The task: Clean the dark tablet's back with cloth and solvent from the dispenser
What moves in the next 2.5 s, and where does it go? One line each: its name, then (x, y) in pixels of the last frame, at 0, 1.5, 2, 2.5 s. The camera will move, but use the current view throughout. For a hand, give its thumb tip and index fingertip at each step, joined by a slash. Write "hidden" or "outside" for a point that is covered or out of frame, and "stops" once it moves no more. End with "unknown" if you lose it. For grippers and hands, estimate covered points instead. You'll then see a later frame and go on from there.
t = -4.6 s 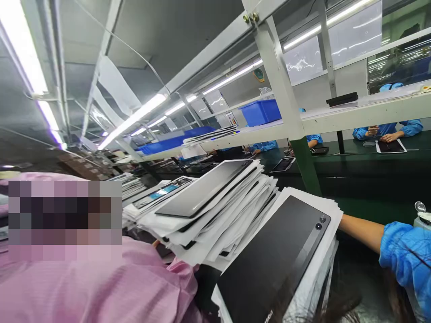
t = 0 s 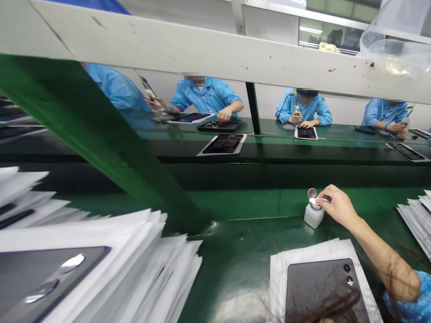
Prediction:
small white cleaning cloth: (314, 202) (347, 262) (344, 258) (315, 198)
right hand: (319, 198)/(316, 201) (353, 263)/(350, 270) (353, 254)/(351, 261) (317, 195)/(318, 198)

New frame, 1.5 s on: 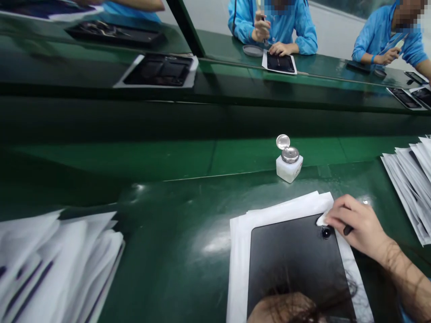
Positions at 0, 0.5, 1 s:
small white cleaning cloth: (322, 220) (320, 216) (285, 150)
right hand: (329, 220)/(325, 226) (330, 213)/(327, 218) (289, 146)/(290, 151)

